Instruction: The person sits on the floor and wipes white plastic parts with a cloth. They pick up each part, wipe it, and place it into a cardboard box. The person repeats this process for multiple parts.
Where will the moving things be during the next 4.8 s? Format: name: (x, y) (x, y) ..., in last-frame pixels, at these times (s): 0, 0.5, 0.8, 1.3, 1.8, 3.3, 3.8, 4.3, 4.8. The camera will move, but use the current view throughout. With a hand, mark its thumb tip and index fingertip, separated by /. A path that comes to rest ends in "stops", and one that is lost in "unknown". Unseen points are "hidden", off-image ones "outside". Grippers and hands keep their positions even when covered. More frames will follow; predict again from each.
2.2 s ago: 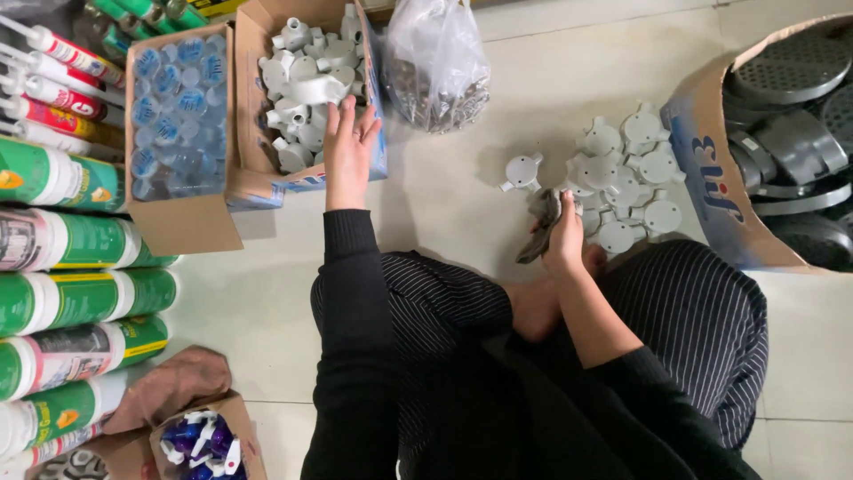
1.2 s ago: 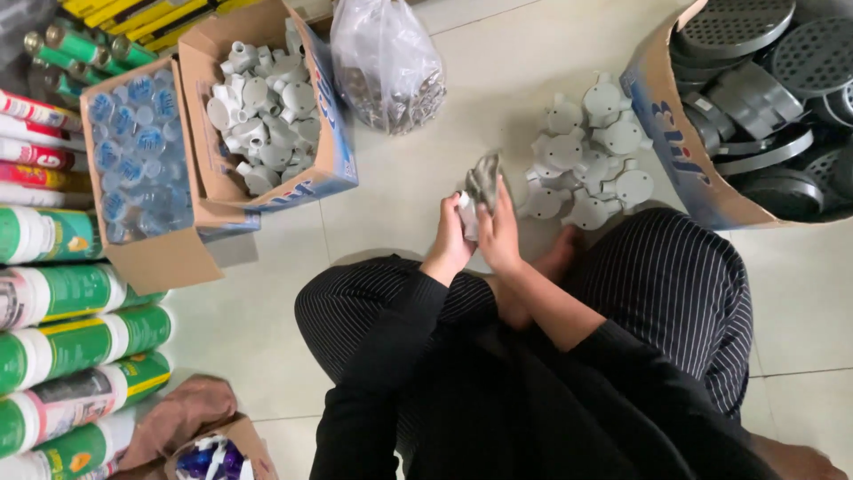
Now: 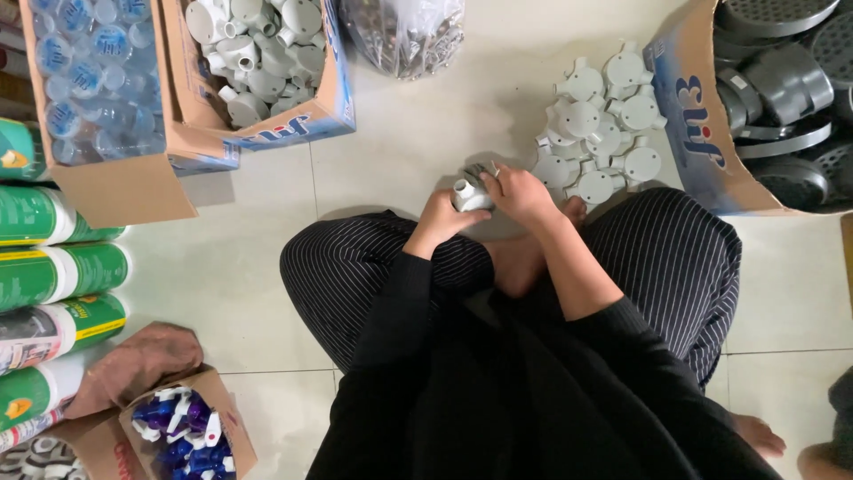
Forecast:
grey wiping cloth: (480, 179) (502, 153) (510, 145) (447, 211) (481, 153) (540, 167) (690, 124) (581, 104) (511, 164)
white plastic junction box: (469, 196) (471, 172) (476, 163) (423, 170) (471, 190) (251, 1) hidden hidden hidden
white plastic junction box: (578, 119) (578, 119) (578, 119) (578, 119) (578, 119) (578, 119) (567, 118) (552, 118) (470, 184)
left hand: (490, 216)/(477, 206) (468, 160)/(459, 162) (479, 175)/(435, 149) (404, 159)/(423, 147) (486, 181)/(475, 169) (287, 59)/(318, 35) (582, 158)/(601, 93) (576, 107)/(580, 105) (445, 166)/(476, 164)
right hand: (486, 175)/(497, 184) (485, 161)/(497, 161) (485, 176)/(505, 151) (475, 219)/(456, 198) (485, 186)/(479, 155) (523, 164)/(522, 171) (678, 120)/(677, 112) (578, 127)/(605, 75) (526, 147)/(533, 128)

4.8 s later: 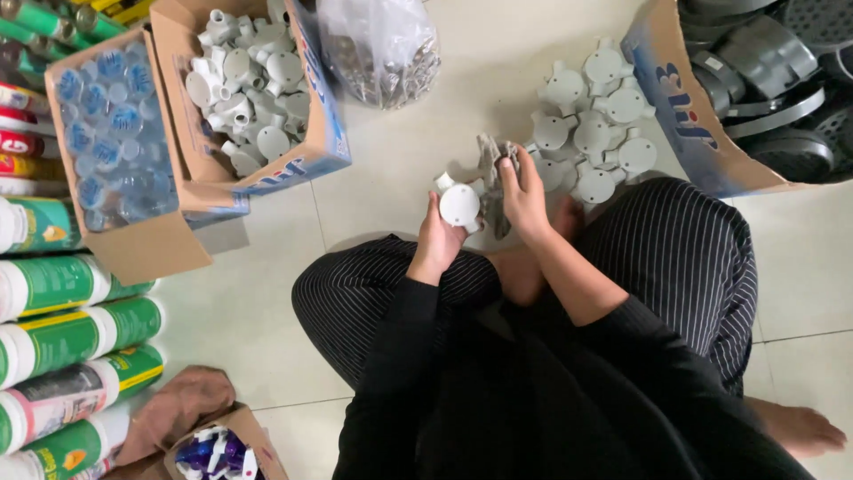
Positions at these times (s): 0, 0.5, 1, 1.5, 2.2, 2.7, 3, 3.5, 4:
grey wiping cloth: (494, 180) (481, 184) (461, 193) (492, 188) (447, 200) (481, 173) (480, 184) (464, 203) (486, 237)
white plastic junction box: (458, 204) (464, 209) (456, 204) (478, 205) (469, 204) (464, 204) (474, 211) (449, 189) (465, 203)
left hand: (431, 190)/(462, 184) (474, 212)/(473, 191) (454, 206)/(451, 182) (459, 211)/(476, 194) (444, 190)/(452, 173) (427, 183)/(460, 201) (473, 201)/(470, 211) (429, 181)/(440, 182) (433, 214)/(425, 188)
right hand: (505, 162)/(511, 142) (485, 182)/(496, 172) (469, 198)/(468, 166) (483, 176)/(502, 179) (451, 206)/(446, 167) (491, 169)/(485, 149) (471, 188)/(490, 185) (463, 202)/(465, 173) (465, 217)/(462, 211)

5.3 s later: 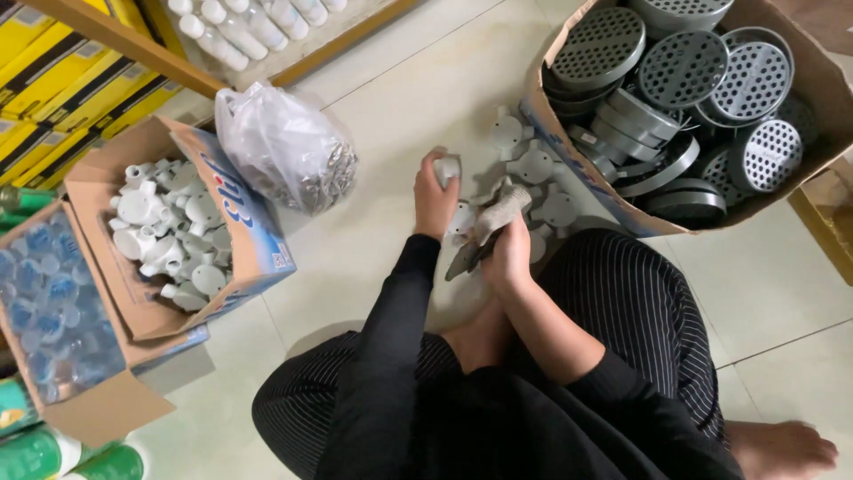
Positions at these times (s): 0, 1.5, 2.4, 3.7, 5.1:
grey wiping cloth: (490, 224) (400, 315) (414, 303) (386, 309) (427, 267)
white plastic junction box: (446, 169) hidden (390, 300) (393, 302) (191, 258)
left hand: (453, 175)/(440, 152) (396, 297)/(410, 281) (402, 303)/(394, 305) (373, 308)/(389, 292) (188, 309)/(168, 294)
right hand: (507, 200)/(492, 206) (398, 310)/(394, 281) (410, 285)/(413, 281) (389, 316)/(390, 283) (420, 263)/(427, 235)

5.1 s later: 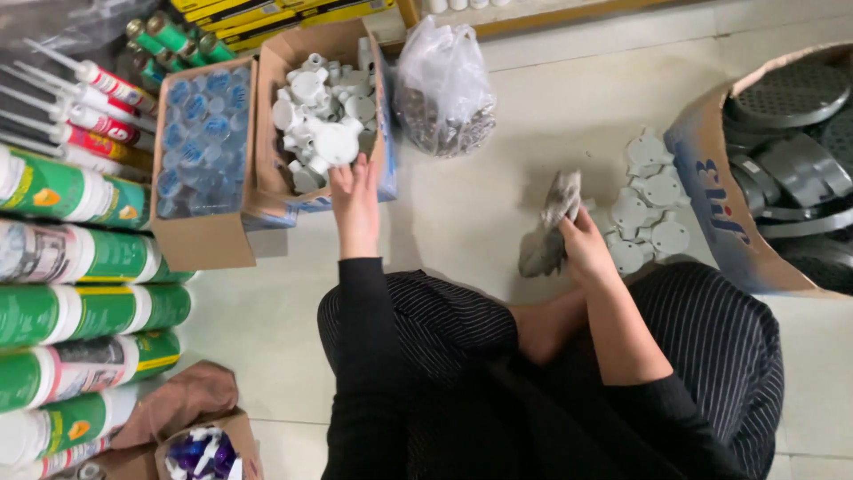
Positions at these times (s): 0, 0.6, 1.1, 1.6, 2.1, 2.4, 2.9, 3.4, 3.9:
grey wiping cloth: (553, 220) (731, 175) (644, 189) (535, 226) (516, 250) (541, 260) (523, 237) (519, 246) (510, 252)
white plastic junction box: (335, 143) (325, 114) stops
white plastic junction box: (646, 152) (646, 152) (603, 153) (518, 253) (493, 266) (499, 260) (495, 257) (502, 268) (498, 264)
left hand: (357, 160)/(337, 146) (628, 206)/(665, 166) (606, 168)/(614, 149) (532, 224)/(539, 225) (502, 259)/(501, 239) (508, 267)/(483, 222) (502, 242)/(514, 251) (504, 249)/(491, 277) (508, 268)/(506, 250)
right hand: (553, 210)/(563, 194) (685, 200)/(747, 175) (648, 206)/(656, 184) (521, 240)/(538, 219) (500, 249)/(519, 240) (566, 227)/(574, 229) (524, 239)/(531, 212) (509, 246)/(518, 247) (507, 249)/(503, 231)

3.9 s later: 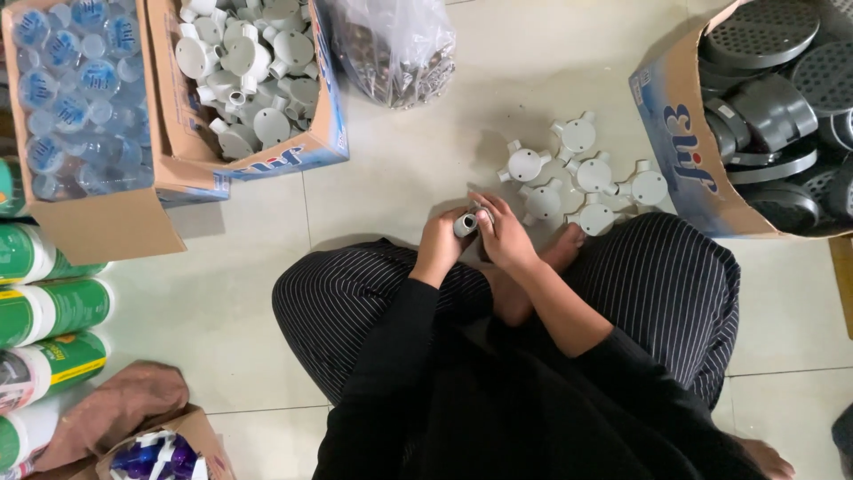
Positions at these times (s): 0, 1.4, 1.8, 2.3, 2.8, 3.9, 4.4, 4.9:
grey wiping cloth: (482, 213) (492, 204) (464, 205) (637, 151) (765, 139) (515, 187) (548, 189) (495, 197)
white plastic junction box: (467, 225) (464, 204) (441, 211) (231, 48) (174, 12) (174, 12) (174, 12) hidden
white plastic junction box: hidden hidden hidden hidden hidden (520, 229) (511, 243) (482, 252)
left hand: (479, 230)/(476, 211) (477, 218)/(451, 178) (427, 194)/(448, 177) (235, 95)/(292, 60) (588, 212)/(622, 194) (501, 192)/(504, 182) (526, 252)/(522, 226) (464, 222)/(494, 214)
right hand: (480, 211)/(473, 190) (478, 198)/(476, 199) (461, 227)/(446, 202) (647, 136)/(632, 126) (821, 132)/(767, 104) (521, 165)/(518, 172) (559, 171)/(555, 174) (508, 192)/(499, 180)

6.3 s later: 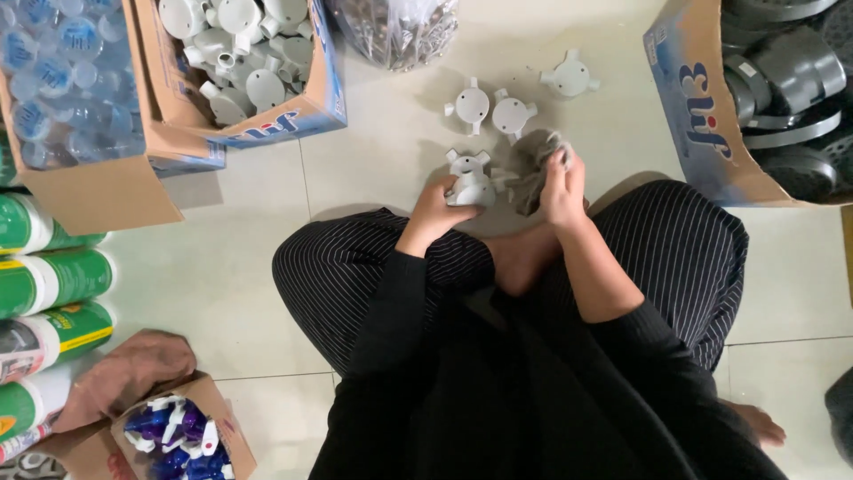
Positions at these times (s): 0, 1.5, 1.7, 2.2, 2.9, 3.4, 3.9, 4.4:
grey wiping cloth: (533, 167) (479, 182) (440, 205) (490, 186) (541, 148) (539, 154) (475, 196) (484, 187)
white plastic junction box: (471, 191) (453, 188) (428, 190) (483, 198) (235, 48) (195, 65) stops
white plastic junction box: (467, 165) (467, 165) (467, 165) (467, 165) (467, 165) (470, 171) (467, 203) (470, 216)
left hand: (488, 210)/(473, 193) (411, 173)/(443, 157) (400, 177)/(424, 169) (508, 217)/(487, 170) (277, 82)/(300, 77) (482, 188)/(459, 158) (484, 201)/(485, 187) (459, 180)/(477, 207)
right hand: (560, 150)/(538, 164) (480, 166)/(484, 176) (432, 226)/(440, 188) (504, 183)/(498, 155) (569, 114)/(541, 121) (541, 130)/(543, 119) (480, 180)/(482, 144) (475, 193)/(479, 181)

